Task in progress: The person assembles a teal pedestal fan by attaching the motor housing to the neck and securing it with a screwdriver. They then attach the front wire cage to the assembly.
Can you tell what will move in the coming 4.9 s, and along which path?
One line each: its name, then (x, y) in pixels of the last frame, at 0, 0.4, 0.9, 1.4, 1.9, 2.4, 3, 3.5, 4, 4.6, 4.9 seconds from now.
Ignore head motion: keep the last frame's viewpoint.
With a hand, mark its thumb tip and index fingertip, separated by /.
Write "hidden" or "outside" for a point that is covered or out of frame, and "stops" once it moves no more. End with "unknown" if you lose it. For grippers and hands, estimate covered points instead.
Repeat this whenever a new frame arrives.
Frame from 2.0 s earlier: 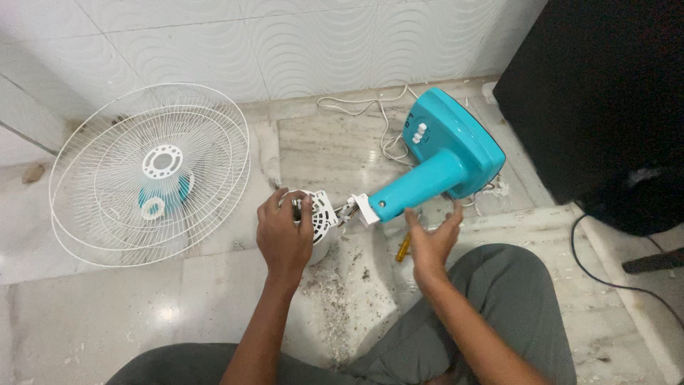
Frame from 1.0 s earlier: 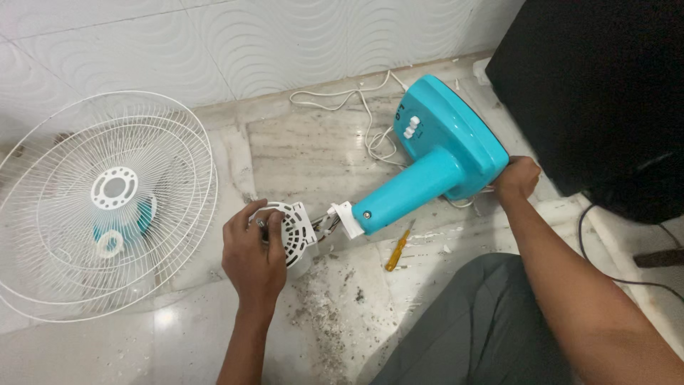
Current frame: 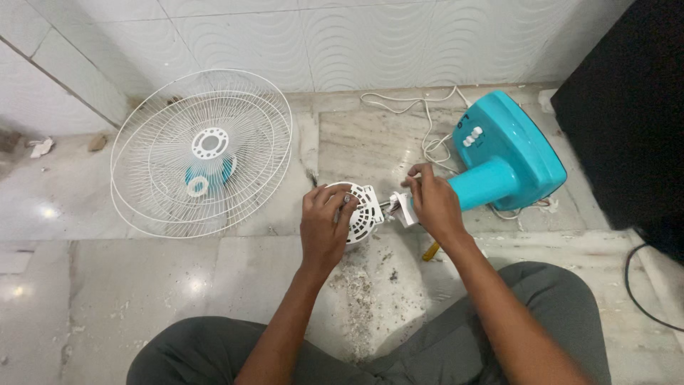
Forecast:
white slotted fan motor housing: (356, 213) (356, 213) (357, 216) (347, 202) (347, 200) (348, 202) stops
small metal screw: (415, 175) (401, 182) (383, 191) (365, 199) (362, 202) (362, 201) (362, 200) (362, 199) hidden hidden hidden
left hand: (355, 199)/(352, 194) (352, 198)/(349, 193) (359, 200)/(358, 196) (354, 192)/(356, 194) (354, 193)/(357, 194) (359, 195)/(360, 199) (362, 195)/(367, 190) (360, 194)/(365, 187) (359, 191)/(364, 180) (359, 191)/(364, 180) (358, 190)/(363, 187)
right hand: (408, 178)/(413, 171) (410, 185)/(418, 181) (373, 211)/(371, 201) (370, 203)/(371, 195) (367, 204)/(369, 196) (368, 204)/(368, 199) (367, 202)/(366, 195) (367, 201)/(367, 193) (367, 210)/(365, 200) (371, 213)/(363, 198) (371, 215)/(361, 202)

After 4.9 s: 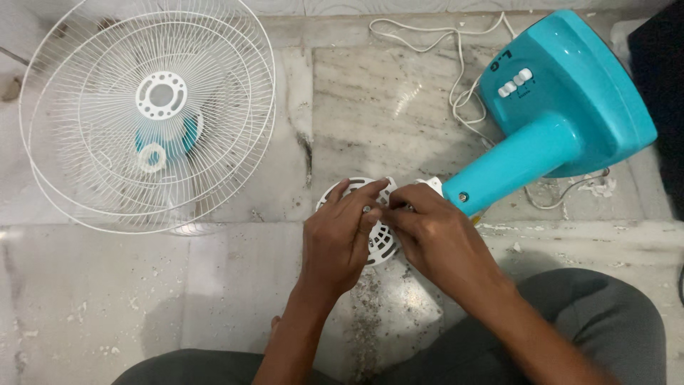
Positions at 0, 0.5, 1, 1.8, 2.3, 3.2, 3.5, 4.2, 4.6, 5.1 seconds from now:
yellow-handled screwdriver: (476, 218) (476, 218) (457, 232) (437, 234) (418, 203) (399, 197) (398, 193) hidden hidden hidden
white slotted fan motor housing: (369, 221) (373, 228) (373, 231) (375, 235) (371, 232) stops
left hand: (377, 205)/(383, 193) (376, 202)/(385, 188) (371, 201)/(380, 194) (379, 202)/(382, 192) (376, 200)/(379, 195) (375, 198)/(372, 199) (374, 197)/(368, 204) stops
right hand: (391, 228)/(377, 210) (476, 212)/(493, 217) (450, 222)/(474, 242) (438, 246)/(442, 228) (426, 217)/(419, 199) (406, 207)/(421, 193) (415, 213)/(404, 178) (407, 178)/(423, 171) (409, 178)/(419, 174) (403, 179)/(420, 177)

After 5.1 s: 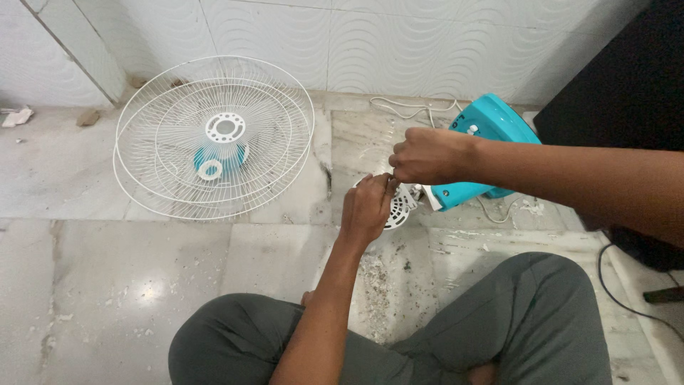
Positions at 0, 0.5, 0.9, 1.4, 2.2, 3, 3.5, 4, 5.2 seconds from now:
right hand: (412, 170)/(423, 168) (411, 171)/(421, 170) (413, 172)/(420, 172) (415, 172)/(420, 170) (414, 172)/(421, 172) (417, 180)/(425, 169) (419, 184)/(430, 180) (418, 191)/(426, 179) (418, 191)/(435, 186)

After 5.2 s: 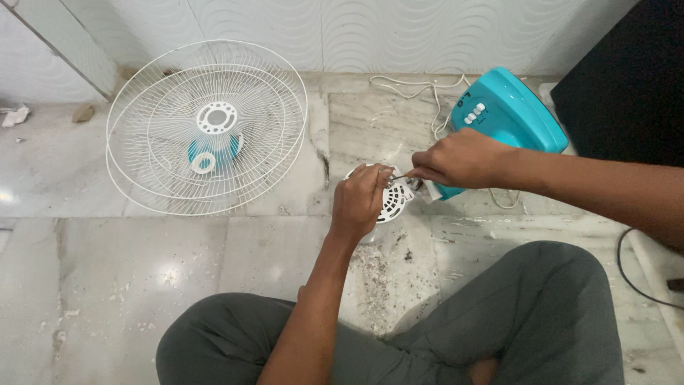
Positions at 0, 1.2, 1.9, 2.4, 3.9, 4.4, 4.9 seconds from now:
yellow-handled screwdriver: (406, 175) (403, 179) (401, 183) (430, 169) (401, 182) stops
white slotted fan motor housing: (386, 197) (384, 187) (379, 183) (382, 184) (380, 186) stops
right hand: (414, 178)/(432, 172) (392, 187)/(392, 174) (394, 189)/(394, 180) (411, 177)/(418, 164) (389, 189)/(392, 181) stops

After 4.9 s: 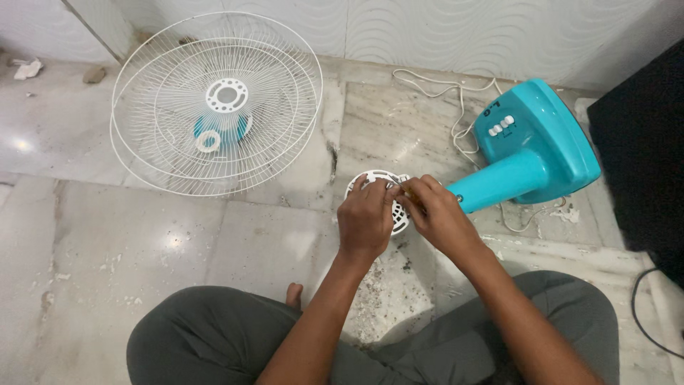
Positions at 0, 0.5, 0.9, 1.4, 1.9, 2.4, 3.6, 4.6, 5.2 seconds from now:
yellow-handled screwdriver: (408, 194) (404, 187) (415, 200) (412, 194) (419, 199) (418, 197) (419, 210) (439, 198) (423, 200)
left hand: (394, 186)/(387, 194) (394, 186)/(388, 192) (394, 186)/(388, 193) (394, 189)/(389, 194) (396, 187)/(390, 192) (394, 187)/(391, 181) (393, 185)/(395, 181) (391, 184)/(396, 181) (395, 184)/(400, 168)
right hand: (398, 200)/(404, 191) (394, 202)/(401, 188) (399, 202)/(401, 190) (396, 201)/(402, 189) (398, 204)/(401, 190) (402, 200)/(406, 191) (404, 190)/(409, 182) (410, 192)/(415, 181) (404, 200)/(402, 186)

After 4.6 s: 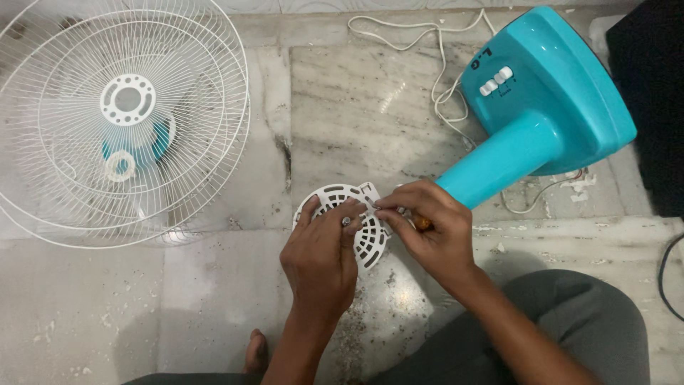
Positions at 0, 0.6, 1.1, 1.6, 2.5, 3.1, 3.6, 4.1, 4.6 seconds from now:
yellow-handled screwdriver: (419, 221) (399, 224) (387, 221) (375, 212) (372, 203) (399, 238) (375, 228) stops
white slotted fan motor housing: (348, 226) (346, 228) (347, 230) (345, 234) (342, 248) stops
left hand: (350, 217)/(357, 210) (355, 218)/(359, 193) (355, 219)/(361, 193) (357, 221)/(361, 198) (352, 228)/(354, 211) (352, 229)/(354, 218) (353, 226)/(350, 227) stops
right hand: (381, 215)/(385, 202) (374, 225)/(368, 208) (377, 222)/(368, 209) (377, 226)/(369, 210) (371, 224)/(372, 207) (419, 246)/(412, 228) (407, 230)/(389, 218) (404, 231)/(390, 218) (410, 228)/(383, 219)

